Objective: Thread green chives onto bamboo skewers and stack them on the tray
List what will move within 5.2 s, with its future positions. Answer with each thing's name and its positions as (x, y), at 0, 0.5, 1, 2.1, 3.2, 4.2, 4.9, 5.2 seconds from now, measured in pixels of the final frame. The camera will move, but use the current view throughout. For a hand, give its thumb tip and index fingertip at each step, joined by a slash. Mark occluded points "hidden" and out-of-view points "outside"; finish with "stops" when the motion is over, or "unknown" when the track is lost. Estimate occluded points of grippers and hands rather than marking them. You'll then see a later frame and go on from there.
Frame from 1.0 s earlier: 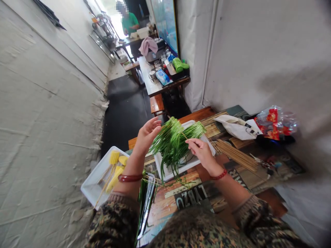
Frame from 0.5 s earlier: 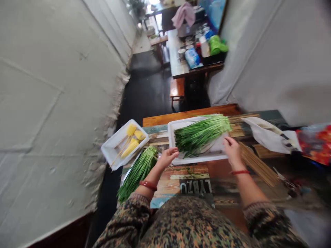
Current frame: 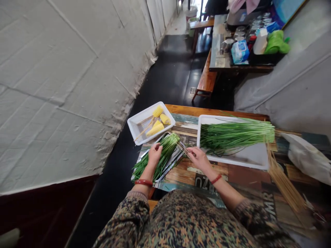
bunch of skewered green chives: (161, 156) (150, 157) (154, 155) (155, 161) (171, 159) (237, 133) (236, 131) (237, 134)
left hand: (163, 146)/(162, 144) (162, 151)/(160, 145) (159, 153)/(157, 143) (157, 153)/(159, 152) (183, 145)/(185, 137) (197, 145)/(192, 139) (223, 134)/(221, 122) (189, 142)/(187, 135)
right hand: (190, 152)/(187, 150) (175, 148)/(174, 149) (178, 148)/(176, 147) (176, 151)/(175, 152) (201, 155)/(198, 157) (270, 143)/(262, 146) (276, 135)/(268, 138) (271, 139)/(267, 142)

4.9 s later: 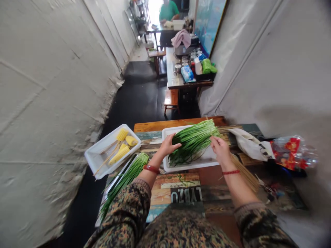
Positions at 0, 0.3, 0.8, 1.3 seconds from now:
bunch of skewered green chives: (125, 181) (125, 181) (118, 187) (115, 189)
left hand: (181, 146)/(178, 135) (155, 161)/(153, 155) (138, 172)/(136, 165) (128, 181)/(127, 172)
right hand: (213, 138)/(212, 141) (216, 141)/(216, 144) (159, 167)/(157, 165) (151, 169)/(152, 167)

